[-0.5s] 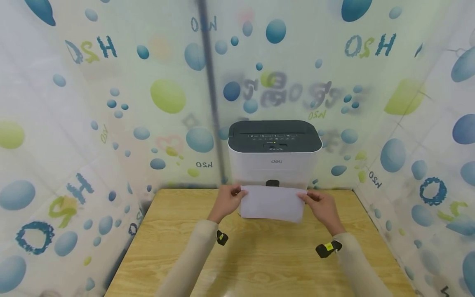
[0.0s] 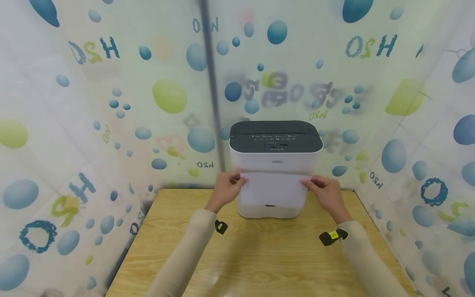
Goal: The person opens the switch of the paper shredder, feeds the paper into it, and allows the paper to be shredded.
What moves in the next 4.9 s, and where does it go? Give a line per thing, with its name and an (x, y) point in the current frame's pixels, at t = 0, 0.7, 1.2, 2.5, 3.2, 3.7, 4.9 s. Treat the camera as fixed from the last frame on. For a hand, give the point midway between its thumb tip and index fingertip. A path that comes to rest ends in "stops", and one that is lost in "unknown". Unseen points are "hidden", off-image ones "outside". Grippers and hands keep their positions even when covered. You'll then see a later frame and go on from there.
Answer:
white sheet of paper: (274, 190) (276, 168) (278, 149) (279, 112) (277, 112) (276, 115) (276, 123)
left hand: (240, 181) (240, 160) (240, 140) (244, 103) (244, 103) (243, 106) (242, 119)
right hand: (300, 184) (304, 160) (308, 139) (308, 103) (302, 104) (301, 107) (300, 121)

